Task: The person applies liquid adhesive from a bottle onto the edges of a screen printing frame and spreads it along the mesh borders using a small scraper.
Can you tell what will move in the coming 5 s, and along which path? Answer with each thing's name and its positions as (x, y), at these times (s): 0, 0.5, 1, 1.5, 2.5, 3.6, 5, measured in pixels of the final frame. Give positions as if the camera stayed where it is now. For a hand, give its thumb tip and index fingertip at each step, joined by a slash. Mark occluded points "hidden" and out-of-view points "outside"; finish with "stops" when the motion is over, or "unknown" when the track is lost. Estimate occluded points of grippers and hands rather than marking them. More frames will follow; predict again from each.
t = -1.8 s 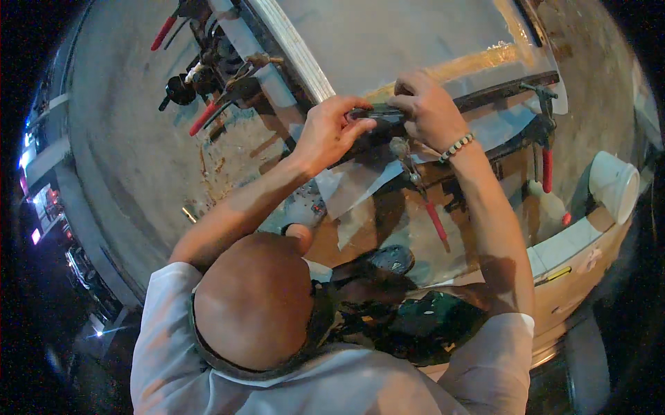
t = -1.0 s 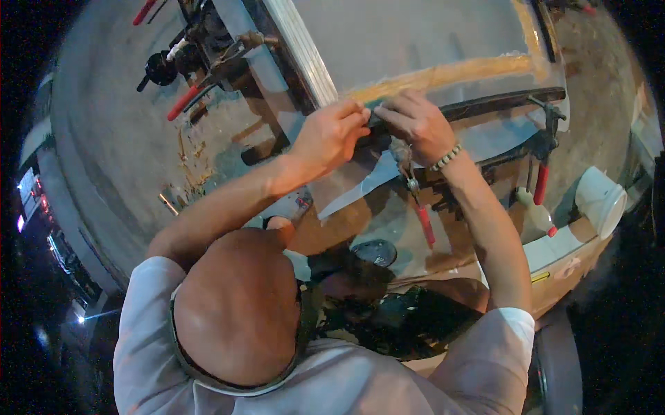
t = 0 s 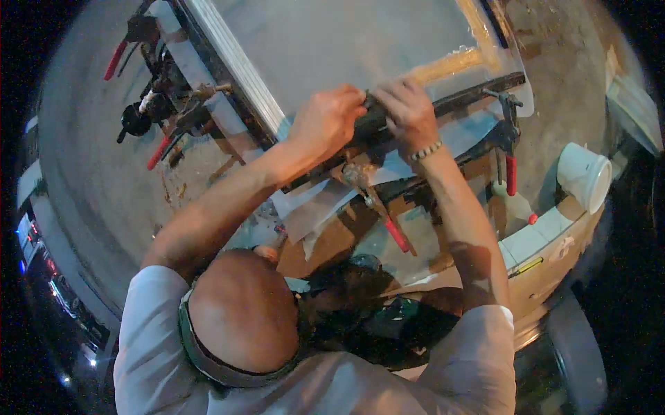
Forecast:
small green scraper: (370, 105) (342, 78) (300, 63) (312, 86) (316, 102) (324, 105) (372, 81)
adhesive bottle with red cap: (516, 207) (516, 207) (513, 195) (519, 161) (410, 115) (433, 102) (437, 109)
left hand: (360, 116)/(365, 105) (323, 85)/(322, 85) (272, 71)/(284, 73) (282, 91)/(293, 94) (296, 106)/(302, 111) (303, 109)/(311, 114) (357, 88)/(351, 87)
right hand: (390, 113)/(377, 95) (465, 173)/(473, 173) (498, 201)/(512, 190) (514, 188)/(530, 167) (422, 127)/(422, 109) (446, 120)/(447, 96) (441, 135)/(456, 97)

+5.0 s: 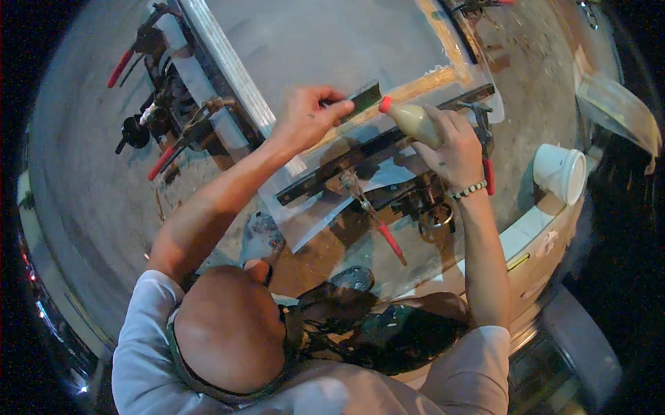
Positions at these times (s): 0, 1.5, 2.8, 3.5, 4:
small green scraper: (359, 101) (348, 110) (386, 78) (357, 109) (349, 94)
adhesive bottle with red cap: (416, 122) (491, 200) (508, 204) stops
left hand: (347, 107)/(341, 107) (346, 112)/(347, 91) (389, 91)/(390, 77) (356, 108)/(357, 95) (351, 109)/(350, 96)
right hand: (420, 144)/(431, 110) (483, 198)/(491, 200) (461, 124)/(479, 131) stops

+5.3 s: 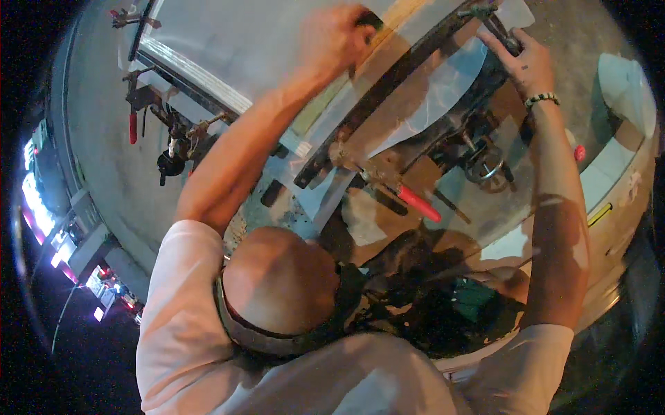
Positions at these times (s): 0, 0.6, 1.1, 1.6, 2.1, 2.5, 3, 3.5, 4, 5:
small green scraper: (369, 21) outside (394, 4) (393, 9) (340, 60) (389, 13) (309, 81) (332, 62) (337, 104) (365, 52)
left hand: (371, 26)/(366, 14) (396, 0)/outside outside (386, 9)/outside (344, 60)/(339, 47) (387, 11)/outside (307, 75)/(294, 76) (321, 54)/(304, 54) (341, 107)/(327, 104) (366, 68)/(360, 62)
right hand: (482, 36)/(508, 46) (482, 36)/(507, 46) (481, 38)/(507, 48) (477, 36)/(502, 45) (482, 36)/(507, 47) (484, 36)/(510, 49) (501, 28)/(516, 36) (351, 56)/(350, 34) (365, 101)/(352, 93) (391, 63)/(367, 48)

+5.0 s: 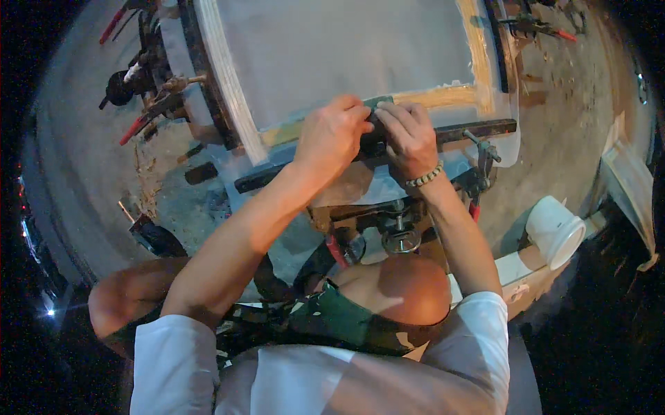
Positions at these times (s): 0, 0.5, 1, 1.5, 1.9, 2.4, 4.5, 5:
small green scraper: (376, 112) (399, 116) (421, 121) (442, 104) (456, 107) (446, 96) hidden hidden
adhesive bottle with red cap: (478, 254) (478, 254) (478, 254) (478, 254) (478, 254) (478, 254) hidden outside
left hand: (368, 126)/(366, 117) (391, 122)/(390, 117) (415, 122)/(414, 120) (426, 110)/(427, 112) (451, 105)/(452, 98) (453, 80)/(448, 73) unknown
right hand: (388, 133)/(381, 111) (413, 132)/(408, 113) (434, 132)/(430, 114) (455, 109)/(450, 103) (472, 107)/(468, 96) (534, 182)/(525, 190) outside outside

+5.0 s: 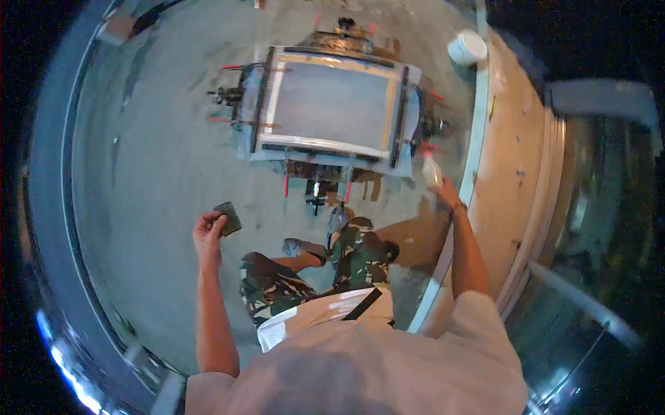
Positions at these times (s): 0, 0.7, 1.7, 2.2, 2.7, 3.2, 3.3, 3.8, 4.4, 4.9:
small green scraper: (228, 219) (317, 174) hidden hidden hidden hidden hidden hidden hidden hidden
adhesive bottle with red cap: (432, 171) (401, 158) (407, 158) (409, 159) (405, 157) (396, 156) (394, 154) (378, 149) (359, 145) (343, 141)
left hand: (225, 214)/(222, 211) (320, 171)/(321, 167) (323, 194)/(330, 189) (322, 193)/(327, 189) (322, 193)/(328, 190) (321, 192)/(327, 190) (321, 192)/(327, 190) (319, 187)/(324, 187) (318, 189)/(322, 188) (316, 187)/(318, 187)
right hand: (434, 185)/(442, 177) (404, 161)/(407, 160) (406, 160)/(409, 158) (409, 158)/(412, 158) (404, 160)/(406, 158) (396, 155)/(398, 154) (392, 154)/(394, 151) (376, 146)/(377, 144) (360, 145)/(357, 138) (344, 141)/(341, 135)

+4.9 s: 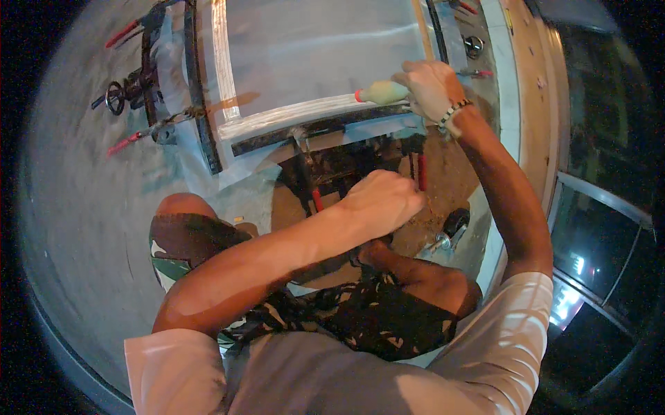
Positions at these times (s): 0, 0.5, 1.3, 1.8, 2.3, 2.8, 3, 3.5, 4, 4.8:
adhesive bottle with red cap: (387, 93) (345, 96) (260, 109) (251, 103) (256, 49) outside outside outside outside (260, 16)
left hand: (407, 207)/(405, 203) (394, 209)/(390, 203) (379, 219)/(370, 215) (382, 225)/(372, 222) (376, 230)/(364, 229) (353, 239)/(345, 237) (353, 237)/(344, 236) (340, 237)/(334, 234) (335, 236)/(329, 233) (338, 230)/(332, 224)
right hand: (413, 90)/(401, 81) (372, 92)/(358, 82) (275, 105)/(271, 88) (273, 92)/(264, 85) (285, 35)/(267, 33) outside outside outside outside (263, 40)/(274, 25)

